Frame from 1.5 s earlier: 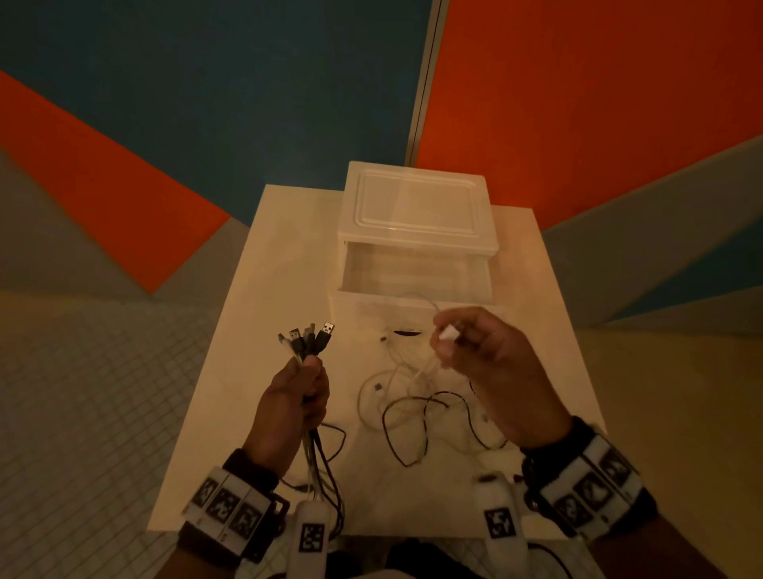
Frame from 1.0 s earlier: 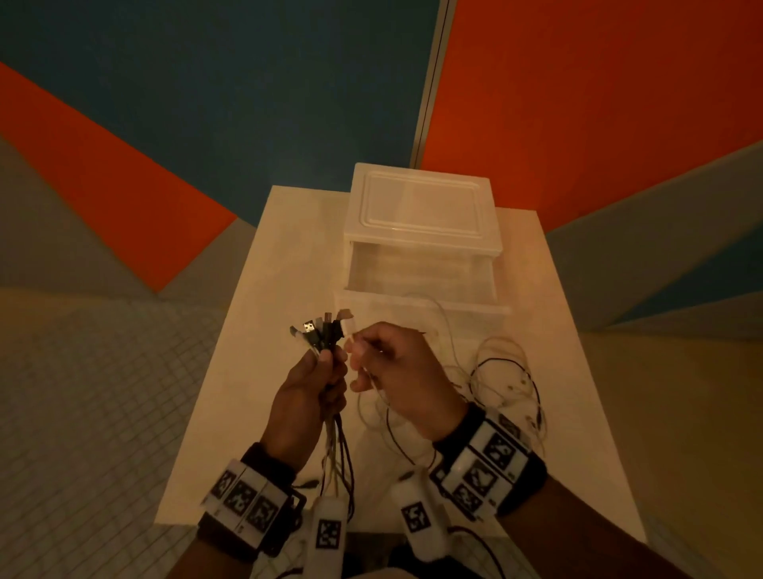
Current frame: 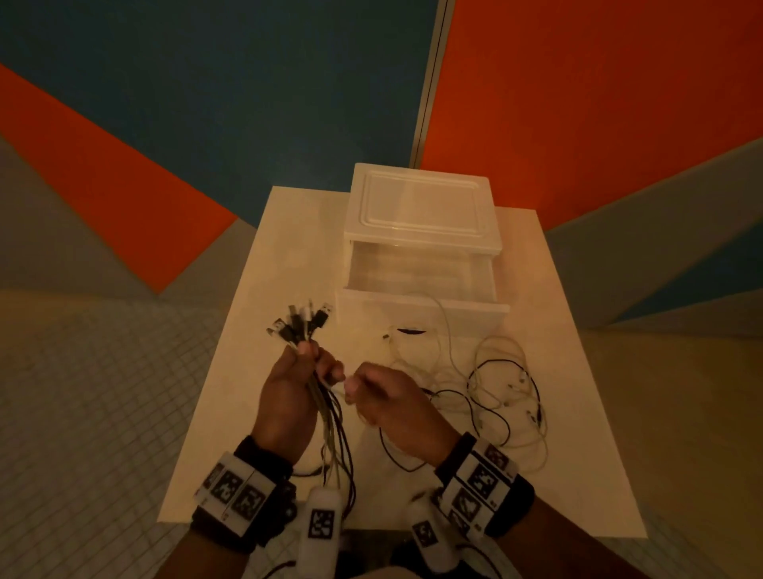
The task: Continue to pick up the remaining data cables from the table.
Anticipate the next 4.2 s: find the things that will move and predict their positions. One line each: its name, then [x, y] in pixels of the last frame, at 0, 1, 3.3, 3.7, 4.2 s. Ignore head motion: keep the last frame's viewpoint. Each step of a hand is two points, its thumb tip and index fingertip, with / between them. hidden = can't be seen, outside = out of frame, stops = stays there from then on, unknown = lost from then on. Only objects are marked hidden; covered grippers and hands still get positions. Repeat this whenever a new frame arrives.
bundle of data cables: [317, 394] [346, 399] [298, 396] [285, 399] [280, 394]
white data cable: [355, 392] [421, 358] [330, 453] hidden hidden
left hand: [309, 341]/[320, 355] [350, 345]/[352, 366] [299, 340]/[303, 360] [284, 348]/[289, 363] [277, 343]/[284, 357]
right hand: [344, 379]/[357, 401] [381, 350]/[378, 320] [351, 501]/[329, 467] [363, 381]/[366, 372] [368, 391]/[376, 380]

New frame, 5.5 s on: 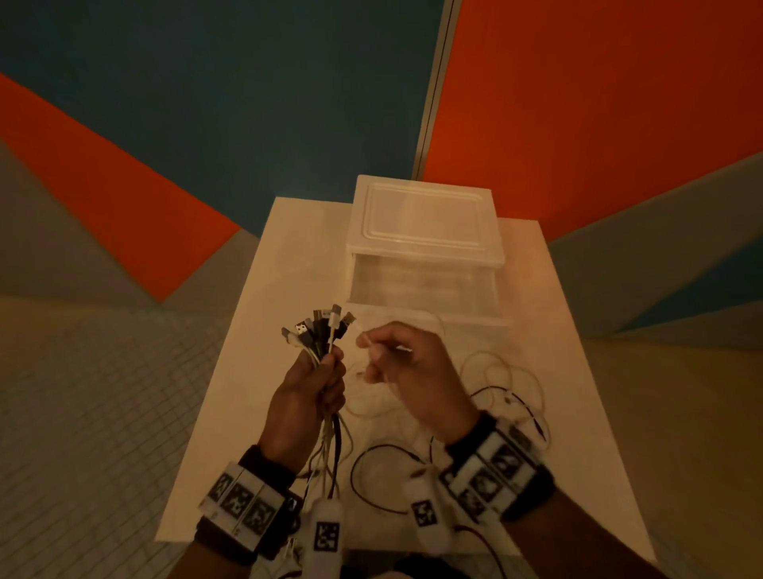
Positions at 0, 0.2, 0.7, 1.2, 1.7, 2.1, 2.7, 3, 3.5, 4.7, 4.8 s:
bundle of data cables: [327, 404] [331, 406] [324, 409] [288, 401] [255, 418] [321, 419] [305, 406] [244, 403] [307, 416] [303, 408] [298, 409]
white data cable: [387, 388] [372, 403] [361, 410] [361, 422] [351, 376] [360, 366] [362, 389] [368, 362] [402, 314] [370, 385] [367, 387]
thin black cable: [429, 451] [429, 451] [429, 451] [429, 451] [429, 451] [429, 451] [429, 451] [429, 451] [403, 398] [393, 427] [402, 430]
left hand: [331, 359]/[341, 357] [333, 358]/[347, 349] [323, 353]/[332, 366] [277, 345]/[283, 357] [246, 358]/[250, 372] [326, 361]/[334, 369] [294, 347]/[298, 358] [233, 347]/[232, 348] [313, 359]/[321, 357] [301, 353]/[306, 368] [296, 353]/[302, 368]
right hand: [377, 349]/[364, 345] [349, 354]/[343, 348] [337, 380]/[344, 388] [371, 421]/[371, 436] [429, 318]/[415, 323] [368, 333]/[353, 306] [380, 382]/[366, 361] [459, 377]/[448, 385] [452, 302]/[432, 306] [387, 402]/[392, 395] [390, 409]/[388, 395]

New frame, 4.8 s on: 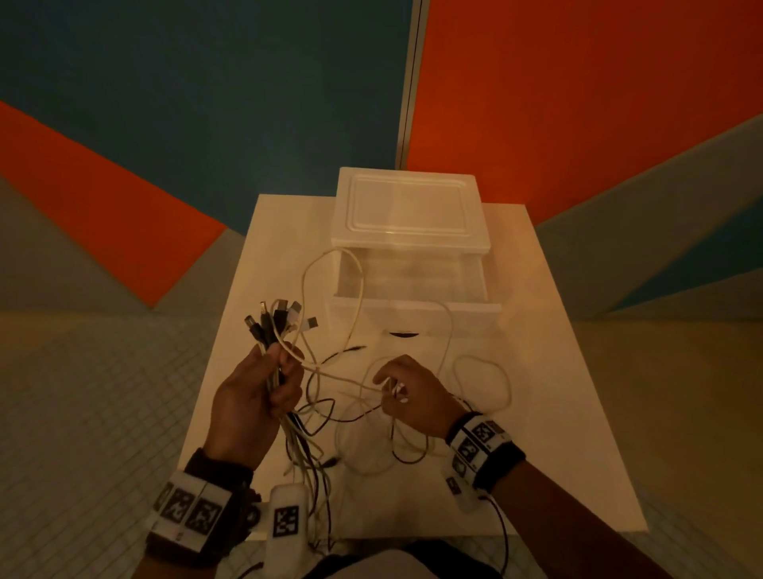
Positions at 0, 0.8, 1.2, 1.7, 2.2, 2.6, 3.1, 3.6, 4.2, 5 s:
bundle of data cables: [284, 406] [282, 413] [297, 419] [283, 423] [259, 407] [267, 415] [272, 404] [267, 422] [281, 435] [348, 421]
white data cable: [348, 380] [364, 385] [368, 391] [442, 347] [347, 469] [348, 348] [331, 468] hidden hidden hidden
white data cable: hidden hidden hidden hidden [433, 419] [433, 419] [433, 419] [433, 419] [437, 416] [387, 423]
thin black cable: [387, 420] [396, 392] [427, 391] stops
left hand: [279, 350]/[285, 364] [271, 360]/[277, 368] [294, 361]/[299, 374] [289, 364]/[307, 364] [250, 350]/[255, 362] [260, 355]/[266, 370] [265, 340]/[271, 358] [266, 358]/[268, 375] [279, 375]/[284, 389] [350, 362]/[367, 369]
right hand: [381, 400]/[378, 386] [436, 382]/[440, 376] [418, 362]/[405, 337] [393, 323]/[375, 340] [435, 517]/[431, 501] [387, 380]/[375, 353] unknown

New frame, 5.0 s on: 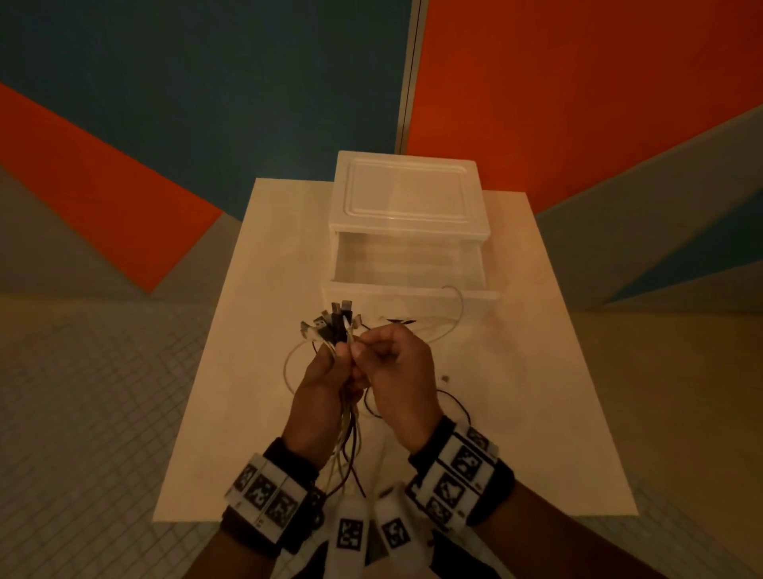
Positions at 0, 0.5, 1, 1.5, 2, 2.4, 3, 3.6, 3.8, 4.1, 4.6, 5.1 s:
bundle of data cables: [343, 404] [327, 403] [322, 401] [272, 395] [283, 406] [349, 408] [251, 397] [248, 402] [300, 428] [313, 427] [327, 420] [355, 405]
white data cable: [381, 406] [377, 406] [375, 400] [376, 401] [392, 382] [387, 387] [359, 327] [356, 463] [353, 474] hidden hidden hidden
thin black cable: [439, 392] [439, 392] [439, 392] [439, 392] [439, 392] [439, 392] [439, 392] [439, 392] [439, 392] [434, 374] [444, 363] [431, 351]
left hand: [346, 345]/[363, 352] [327, 346]/[345, 358] [318, 344]/[327, 360] [270, 331]/[282, 349] [287, 350]/[299, 366] [368, 353]/[375, 367] [248, 340]/[276, 355] [255, 344]/[255, 359] [308, 375]/[312, 390] [332, 388]/[340, 380] [340, 378]/[351, 363] [368, 369]/[380, 346]
right hand: [356, 343]/[361, 339] [357, 378]/[350, 387] [367, 389]/[363, 408] [452, 409]/[450, 426] [457, 351]/[454, 371] [385, 371]/[394, 390] [487, 388]/[494, 411] [460, 514]/[449, 501] [408, 452]/[400, 421] [447, 451]/[459, 429] [468, 416]/[466, 429] [381, 370]/[380, 371]

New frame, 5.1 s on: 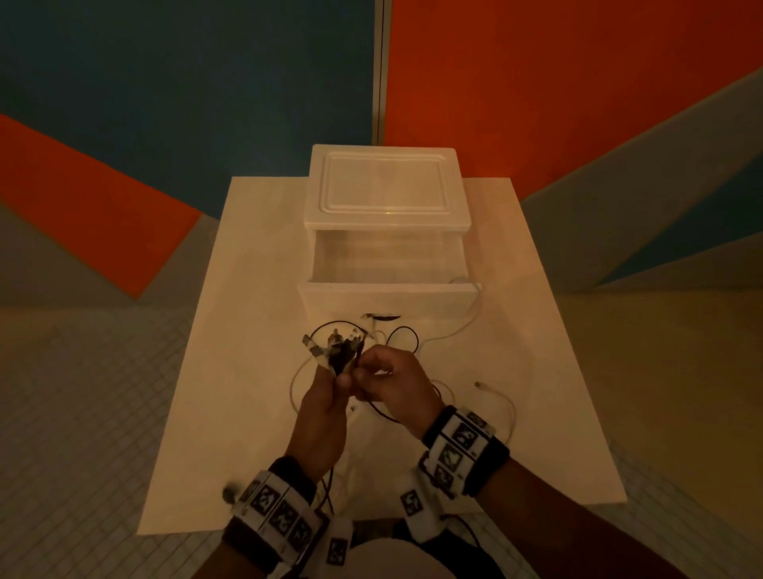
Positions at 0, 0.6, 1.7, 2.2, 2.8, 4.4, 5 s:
bundle of data cables: [329, 412] [330, 413] [287, 408] [276, 406] [242, 412] [254, 395] [253, 396]
thin black cable: [393, 358] [386, 359] [388, 374] [354, 363] [341, 321] [351, 439] [330, 479]
left hand: [341, 374]/[353, 350] [337, 362]/[337, 372] [290, 353]/[300, 351] [284, 356]/[284, 358] [246, 348]/[261, 346] [258, 341]/[265, 349] [260, 337]/[264, 355]
right hand: [356, 374]/[354, 375] [344, 364]/[348, 364] [417, 356]/[417, 373] [414, 372]/[416, 389] [455, 354]/[456, 377] [382, 496]/[383, 481] [353, 507]/[330, 481]

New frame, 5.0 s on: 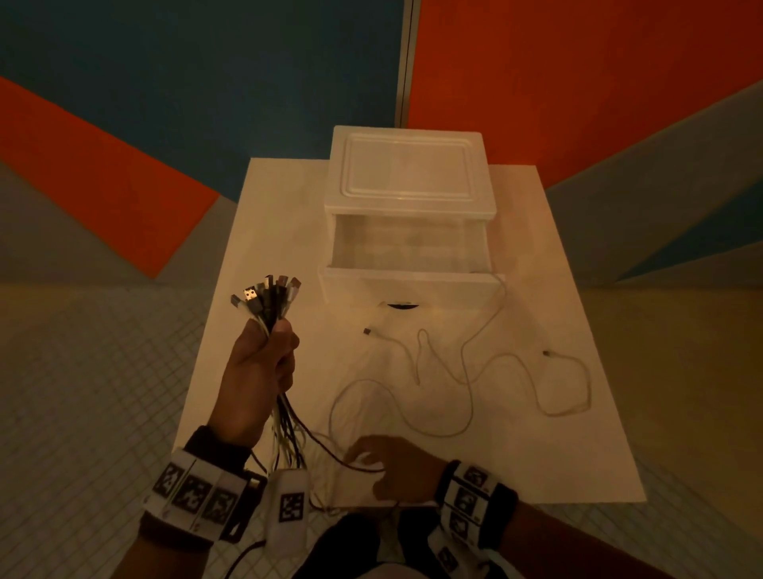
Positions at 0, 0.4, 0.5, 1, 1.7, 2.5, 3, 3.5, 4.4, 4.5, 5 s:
bundle of data cables: [277, 380] [289, 381] [294, 380] [307, 375] [336, 372] [261, 353] [223, 349] [236, 359] [325, 405] [322, 405] [335, 393]
thin black cable: [352, 466] [321, 462] [324, 459] hidden hidden hidden hidden hidden hidden hidden hidden
white data cable: [434, 435] [434, 435] [439, 426] [432, 392] [369, 412] [389, 443] [389, 437] [351, 434] [378, 446] [375, 448] [381, 429]
white data cable: [498, 356] [498, 356] [498, 356] [498, 356] [498, 356] [498, 356] [498, 356] [498, 356] [498, 356] [498, 356] [496, 377]
left hand: [284, 321]/[288, 339] [295, 329]/[301, 343] [300, 329]/[305, 343] [316, 326]/[316, 333] [350, 318]/[355, 330] [256, 300]/[254, 310] [207, 276]/[209, 298] [224, 290]/[223, 308] [338, 355]/[323, 374] [338, 358]/[324, 371] [341, 342]/[347, 356]
right hand: [370, 494]/[347, 467] [494, 293]/[511, 271] [491, 281]/[529, 265] [493, 257]/[484, 252] [360, 362]/[346, 356] [447, 486]/[450, 505] [709, 576]/outside [556, 529]/[567, 493] [432, 384]/[421, 382] [509, 352]/[494, 348] [549, 381]/[549, 361]

